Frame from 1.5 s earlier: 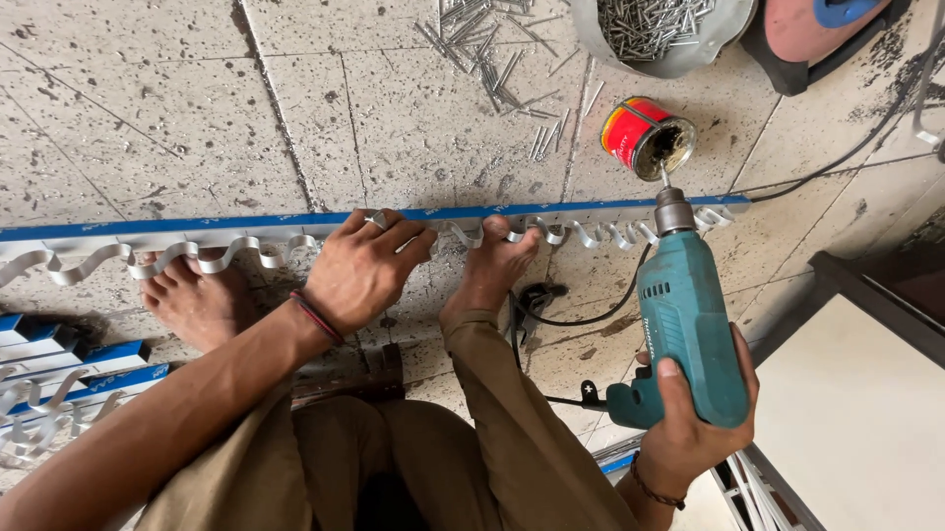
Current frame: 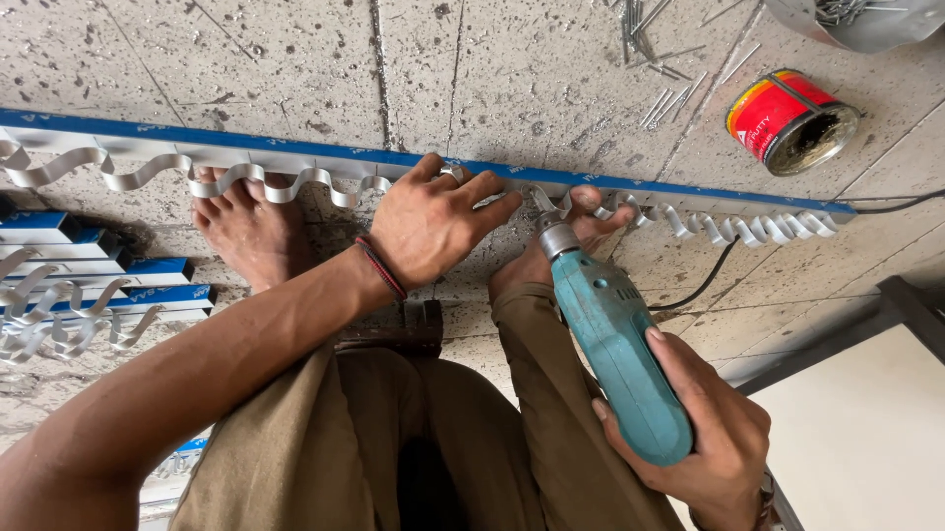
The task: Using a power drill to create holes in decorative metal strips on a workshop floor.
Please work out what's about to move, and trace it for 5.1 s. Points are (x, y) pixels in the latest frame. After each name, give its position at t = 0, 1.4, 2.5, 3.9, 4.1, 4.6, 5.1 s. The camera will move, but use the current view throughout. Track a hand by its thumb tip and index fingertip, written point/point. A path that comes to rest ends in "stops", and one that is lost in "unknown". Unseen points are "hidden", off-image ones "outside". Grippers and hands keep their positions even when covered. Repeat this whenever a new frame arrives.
teal corded power drill: (617, 347) (568, 343) (561, 339) (521, 339) (523, 340) (556, 418) (492, 363)
blue-edged aluminium bar with wavy strip: (443, 178) (419, 163) (404, 165) (390, 163) (389, 161) (378, 169) (369, 171)
left hand: (484, 209)/(514, 188) (491, 201)/(487, 190) (452, 193)/(467, 172) (452, 191)/(465, 175) (453, 192)/(465, 172) (418, 192)/(431, 170) (394, 192)/(400, 183)
right hand: (609, 405)/(659, 333) (549, 389)/(583, 311) (564, 393)/(582, 322) (546, 388)/(520, 311) (542, 387)/(522, 309) (570, 491)/(587, 403) (518, 422)/(503, 348)

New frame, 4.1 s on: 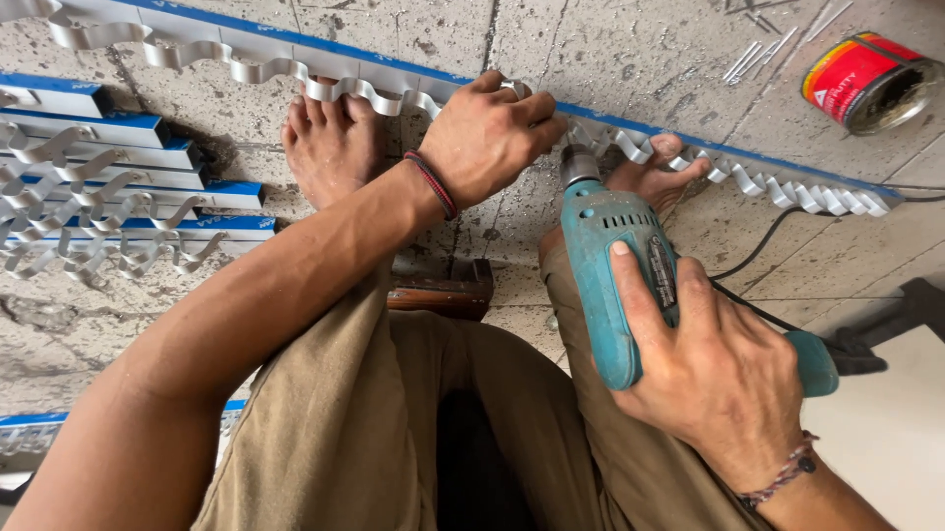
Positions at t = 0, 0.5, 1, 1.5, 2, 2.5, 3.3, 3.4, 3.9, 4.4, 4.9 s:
teal corded power drill: (620, 274) (658, 346) (593, 291) (574, 278) (570, 273) (560, 266) (552, 287) (551, 284) (532, 281) (511, 278) (488, 273)
blue-edged aluminium bar with wavy strip: (480, 100) (467, 109) (462, 108) (455, 102) (447, 98) (438, 100) (405, 102) (402, 101) stops
left hand: (540, 137)/(554, 118) (503, 136)/(522, 112) (483, 131)/(493, 122) (491, 131)/(495, 121) (488, 134)/(497, 119) (488, 138)/(495, 127) (437, 135)/(446, 116) (437, 135)/(448, 112) (437, 133)/(444, 116) (440, 133)/(451, 106) (440, 135)/(448, 108)
right hand: (632, 325)/(628, 240) (664, 421)/(703, 324) (612, 353)/(616, 271) (589, 344)/(576, 246) (585, 363)/(570, 246) (582, 362)/(558, 234) (576, 351)/(562, 259) (569, 351)/(557, 250) (556, 354)/(533, 250) (534, 351)/(508, 245) (520, 328)/(477, 233)

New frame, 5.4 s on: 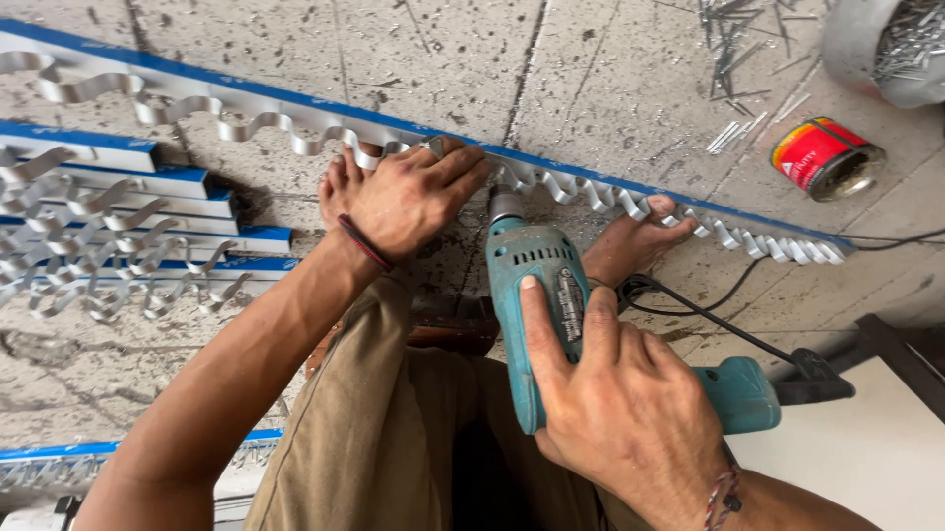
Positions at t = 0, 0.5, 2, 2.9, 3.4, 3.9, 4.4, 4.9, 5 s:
teal corded power drill: (540, 310) (539, 298) (484, 313) (472, 307) (478, 299) (492, 340) (442, 325) (443, 305) (434, 295)
blue-edged aluminium bar with wavy strip: (450, 152) (438, 151) (417, 143) (441, 145) (444, 148) (404, 130) (409, 141) (416, 141) (427, 141)
left hand: (459, 181)/(485, 154) (455, 184)/(481, 151) (427, 174)/(424, 153) (420, 162)/(440, 152) (417, 162)/(436, 153) (405, 154)/(414, 130) (363, 156)/(372, 140) (367, 154)/(381, 137) (362, 148)/(384, 132)
right hand: (560, 373)/(537, 274) (557, 361)/(544, 261) (473, 370)/(512, 292) (503, 346)/(475, 277) (478, 359)/(481, 269) (478, 405)/(520, 324) (426, 391)/(465, 312) (430, 368)/(466, 285) (432, 358)/(453, 272)

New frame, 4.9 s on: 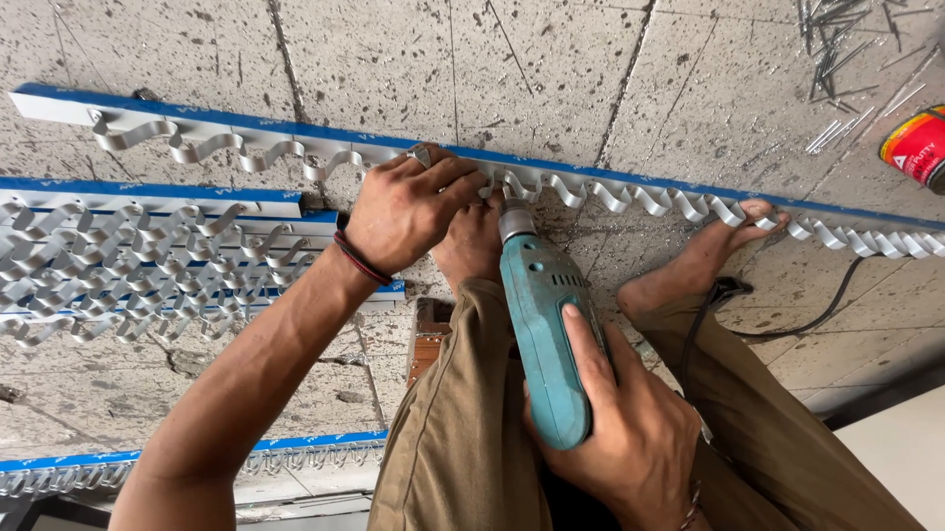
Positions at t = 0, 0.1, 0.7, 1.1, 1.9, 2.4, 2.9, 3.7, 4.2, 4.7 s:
teal corded power drill: (549, 327) (543, 320) (565, 325) (544, 313) (510, 343) (487, 330) (490, 337) (702, 453) outside outside
blue-edged aluminium bar with wavy strip: (509, 173) (519, 172) (564, 171) (523, 174) (489, 171) (485, 174) (486, 174) (522, 176) (624, 204) (714, 226)
left hand: (465, 189)/(478, 172) (461, 183)/(480, 167) (472, 185)/(491, 165) (470, 187)/(487, 173) (423, 190)/(429, 175) (424, 178)/(434, 172) (424, 184)/(435, 173) (421, 176)/(428, 158) (548, 186)/(561, 179) (654, 212)/(623, 202)
right hand: (539, 386)/(573, 310) (542, 378)/(564, 300) (576, 357)/(575, 294) (551, 379)/(551, 283) (503, 409)/(529, 330) (516, 377)/(481, 299) (525, 377)/(484, 302) outside/(825, 427) unknown

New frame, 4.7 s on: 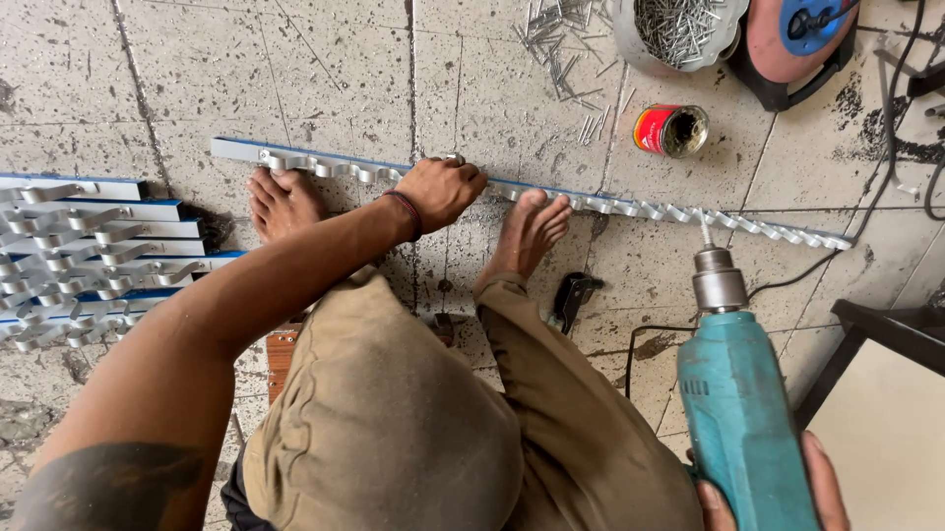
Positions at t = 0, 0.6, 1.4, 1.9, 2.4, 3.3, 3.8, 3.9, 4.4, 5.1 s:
teal corded power drill: (743, 413) (728, 364) (704, 211) (695, 234) (543, 248) (491, 237) (487, 232) (483, 230) (474, 226) (526, 256)
blue-edged aluminium bar with wavy strip: (532, 195) (533, 191) (516, 170) (515, 174) (497, 172) (466, 173) (469, 171) (467, 172) (467, 169) (453, 166)
left hand: (483, 186)/(466, 190) (456, 197)/(477, 169) (452, 189)/(463, 159) (413, 190)/(421, 162) (440, 185)/(446, 163) (442, 180)/(445, 170) (442, 181)/(445, 171) (441, 180)/(443, 172) (439, 178)/(443, 169) (414, 173)/(410, 166)
right hand: (707, 487)/(791, 420) (692, 424)/(782, 370) (686, 238)/(740, 207) (686, 276)/(729, 223) (555, 293)/(561, 225) (517, 282)/(484, 216) (510, 280)/(479, 209) (507, 269)/(477, 207) (495, 258)/(464, 207) (550, 309)/(535, 219)

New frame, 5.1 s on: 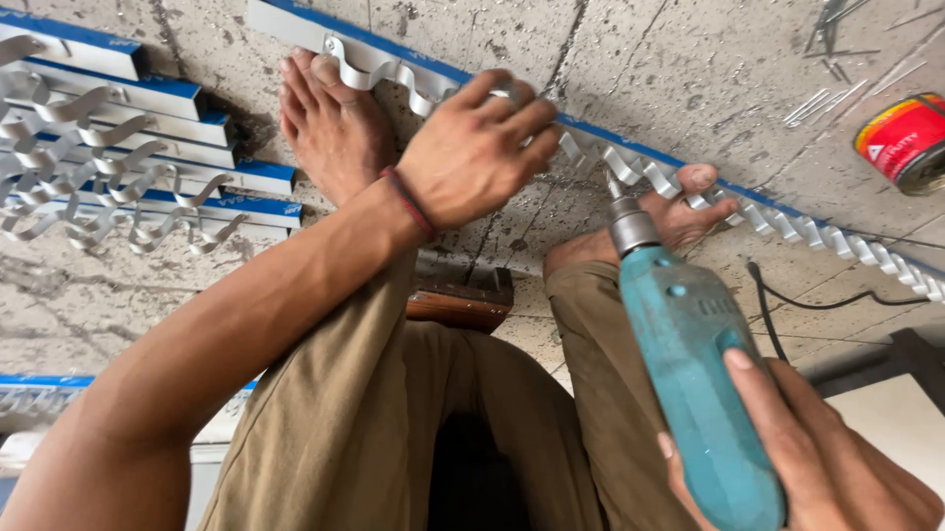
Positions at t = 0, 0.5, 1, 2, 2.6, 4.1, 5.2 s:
teal corded power drill: (694, 376) (630, 317) (589, 312) (584, 293) (613, 344) (503, 302) (503, 297)
blue-edged aluminium bar with wavy strip: (613, 153) (607, 150) (610, 155) (610, 154) (579, 139) (558, 138) (529, 152)
left hand: (544, 142)/(543, 129) (519, 151)/(534, 128) (527, 141)/(529, 127) (511, 138)/(519, 121) (474, 130)/(487, 93) (470, 125)/(448, 121) (465, 138)/(464, 115)
right hand: (697, 459)/(747, 354) (644, 368)/(652, 303) (607, 372)/(583, 275) (567, 349)/(603, 256) (621, 411)/(643, 335) (520, 367)/(495, 260) (520, 364)/(510, 261)

